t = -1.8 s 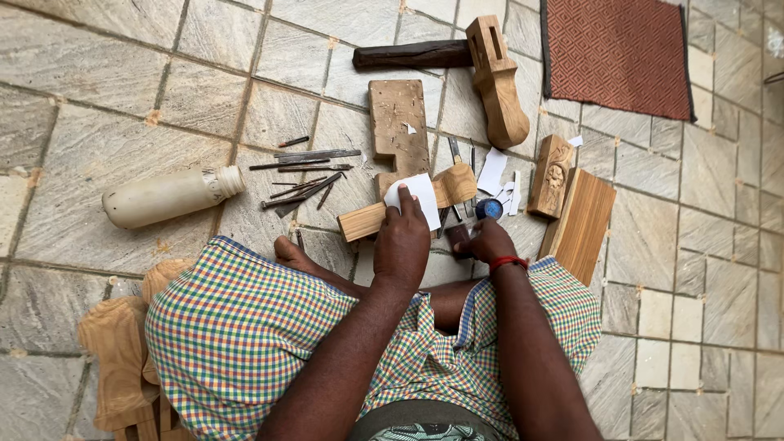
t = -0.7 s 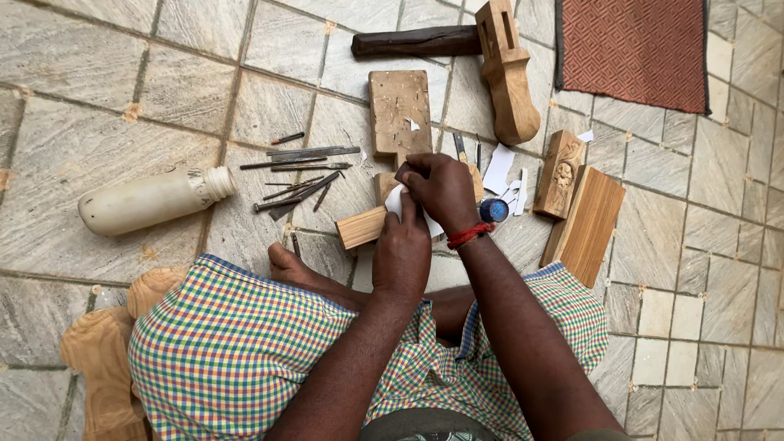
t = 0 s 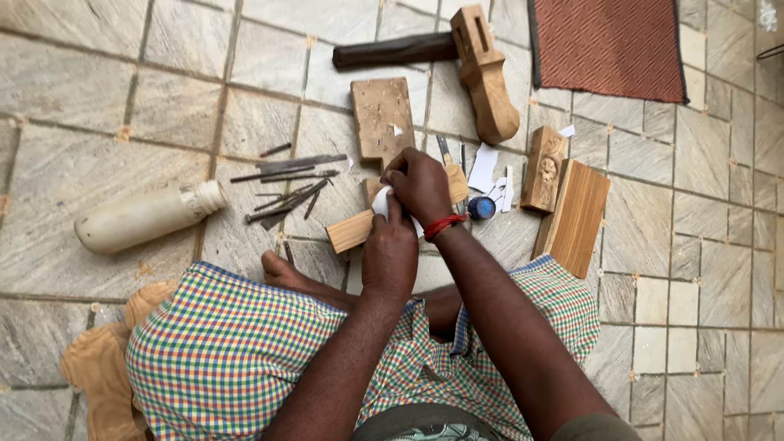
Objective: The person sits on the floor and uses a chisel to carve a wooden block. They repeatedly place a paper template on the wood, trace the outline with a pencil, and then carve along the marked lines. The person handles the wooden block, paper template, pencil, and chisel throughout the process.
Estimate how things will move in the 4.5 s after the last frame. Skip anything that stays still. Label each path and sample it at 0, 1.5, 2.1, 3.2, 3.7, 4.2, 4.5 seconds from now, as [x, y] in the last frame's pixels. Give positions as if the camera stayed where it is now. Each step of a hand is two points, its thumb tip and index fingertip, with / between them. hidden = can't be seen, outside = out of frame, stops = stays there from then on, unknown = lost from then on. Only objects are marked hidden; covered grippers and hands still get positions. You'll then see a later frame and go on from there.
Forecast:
folded maroon sandpaper: [392, 173] [401, 174] [404, 174] stops
left hand: [394, 234]/[392, 212] [391, 233]/[393, 212] [392, 236]/[392, 213] [404, 237]/[395, 201] [395, 232]/[399, 200] stops
right hand: [391, 173]/[394, 172] [400, 171]/[407, 172] [405, 174]/[406, 174] [401, 175]/[406, 177] [407, 170]/[411, 169] stops

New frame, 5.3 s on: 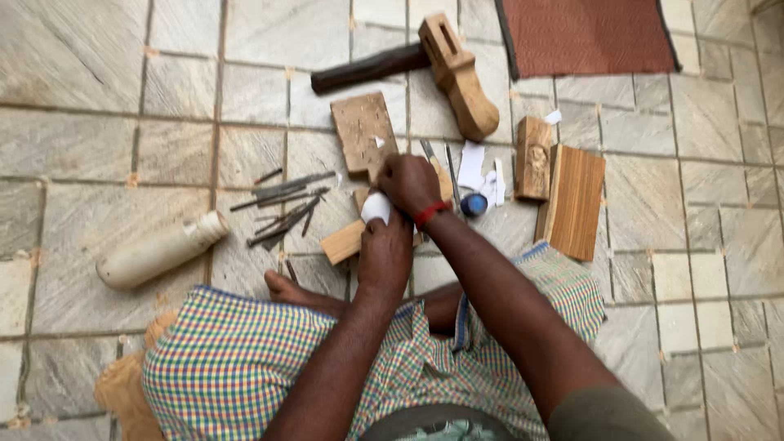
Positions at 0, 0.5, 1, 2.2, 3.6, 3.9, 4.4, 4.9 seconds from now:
white paper template: [379, 208] [378, 213] [383, 212] [389, 219] [366, 229] [359, 232] [367, 233] [371, 227]
curved wooden leg block: [385, 218] [384, 221] [385, 217] [388, 223] [566, 165] [561, 167] [553, 162] [553, 162]
folded maroon sandpaper: [387, 184] [383, 186] hidden hidden [490, 240] stops
dark flat steel chisel: [428, 228] [428, 228] [428, 228] [428, 228] [428, 228] [428, 228] [425, 219] [415, 190]
left hand: [397, 241]/[395, 225] [392, 241]/[392, 209] [396, 239]/[395, 207] [393, 248]/[394, 213] [370, 223]/[371, 198] [361, 223]/[352, 196] [366, 229]/[353, 204] [369, 220]/[358, 199]
right hand: [375, 186]/[383, 184] [384, 181]/[395, 179] [372, 182]/[378, 181] [446, 155]/[455, 150] [545, 194]/[572, 198] [522, 170]/[539, 165] [427, 227]/[440, 227] [395, 193]/[402, 193]

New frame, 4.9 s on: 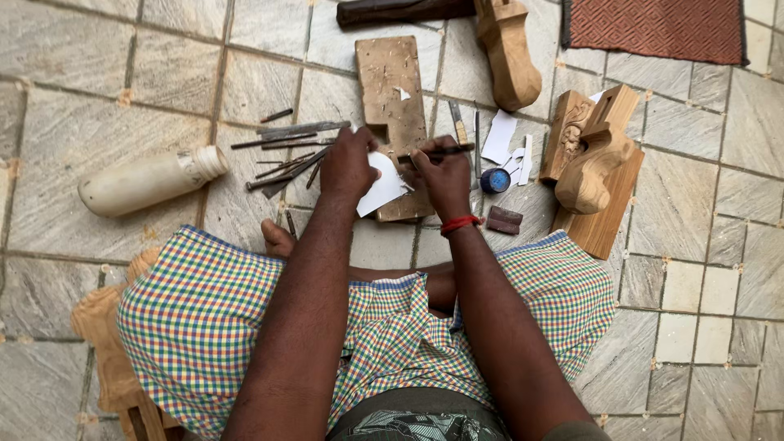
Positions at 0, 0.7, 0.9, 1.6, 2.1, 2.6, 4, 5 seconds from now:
white paper template: [381, 184] [382, 184] [382, 184] [386, 183] [385, 183] [382, 182] [383, 189] [364, 123]
dark flat steel chisel: [437, 152] [423, 145] [417, 142] [422, 147] [422, 154] [423, 164] [433, 184] [433, 184]
left hand: [380, 176]/[372, 150] [377, 173]/[379, 159] [377, 174]/[379, 160] [373, 172]/[376, 162] [373, 168]/[376, 160] [371, 164]/[369, 159] [386, 170]/[387, 150] [344, 132]/[327, 107]
right hand: [415, 152]/[423, 152] [401, 149]/[401, 151] [400, 147]/[402, 148] [404, 152]/[405, 153] [405, 160]/[406, 162] [406, 168]/[409, 169] [440, 171]/[422, 170] [570, 176]/[600, 182]

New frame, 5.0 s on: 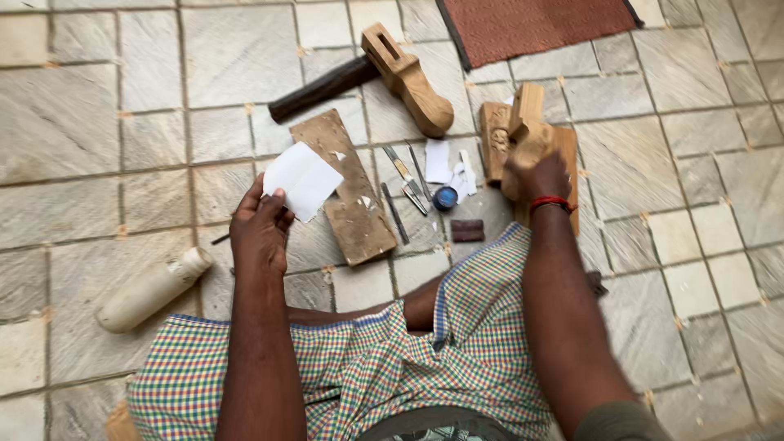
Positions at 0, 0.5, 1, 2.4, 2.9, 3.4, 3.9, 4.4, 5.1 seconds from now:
white paper template: [301, 181] [263, 188] [283, 196] [354, 229] [384, 229] [388, 208] [388, 213] [388, 212] [393, 216]
curved wooden leg block: [527, 138] [399, 141] [346, 210] [349, 222] [378, 220] stops
left hand: [283, 195]/[267, 180] [263, 222]/[235, 212] [281, 229]/[274, 225] [348, 209]/[343, 194] [363, 228]/[352, 219] [361, 220]/[351, 209] [361, 217]/[356, 212] [360, 220]/[353, 209] [358, 224]/[358, 217]
right hand: [516, 158]/[548, 153] [410, 197]/[431, 190] [352, 263]/[379, 225] [386, 265]/[386, 218] [412, 200]/[421, 175] [389, 226]/[408, 209] [388, 229]/[403, 207] [389, 232]/[407, 215] [390, 236]/[402, 210]

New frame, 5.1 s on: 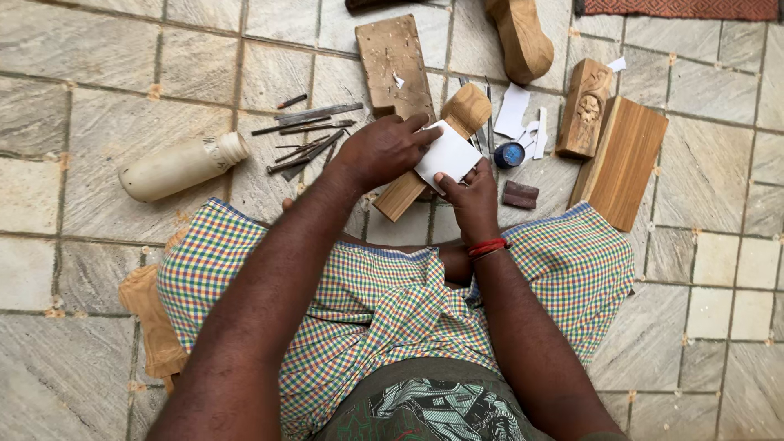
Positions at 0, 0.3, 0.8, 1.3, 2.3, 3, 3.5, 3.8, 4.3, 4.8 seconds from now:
left hand: [408, 154]/[411, 146] [412, 159]/[420, 145] [414, 162]/[413, 152] [415, 166]/[404, 152] [416, 170]/[408, 142] [416, 171]/[404, 136] [415, 169]/[404, 142] [414, 170]/[400, 150] [407, 167]/[415, 144] [425, 177]/[433, 154]
right hand: [438, 176]/[456, 153] [433, 179]/[442, 153] [444, 174]/[459, 141] [434, 174]/[469, 137] [436, 173]/[469, 153] [434, 170]/[467, 147] stops

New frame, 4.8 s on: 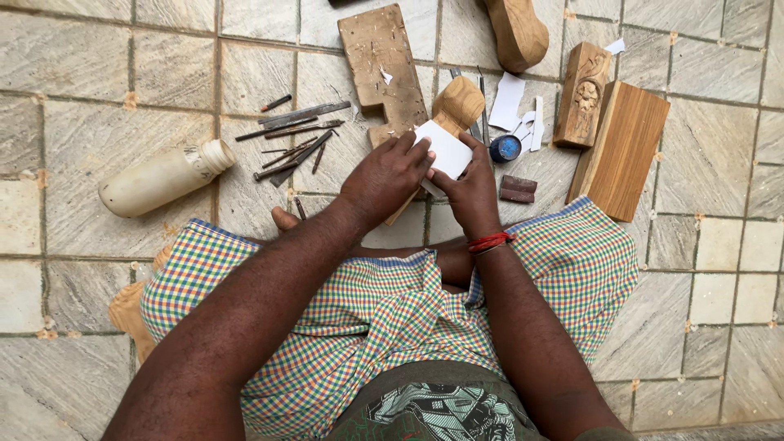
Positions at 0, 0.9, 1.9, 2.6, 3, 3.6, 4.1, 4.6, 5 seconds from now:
left hand: [419, 176]/[427, 150] [406, 171]/[421, 158] [407, 165]/[420, 152] [410, 161]/[404, 152] [412, 163]/[405, 158] [417, 170]/[403, 157] [416, 171]/[401, 157] [417, 169]/[435, 156] [423, 165]/[432, 156]
right hand: [427, 172]/[460, 135] [432, 175]/[448, 158] [435, 174]/[446, 156] [441, 173]/[451, 157] [441, 173]/[453, 157] [439, 173]/[452, 160] [439, 174]/[451, 164] [439, 172]/[451, 162] [446, 173]/[446, 164]

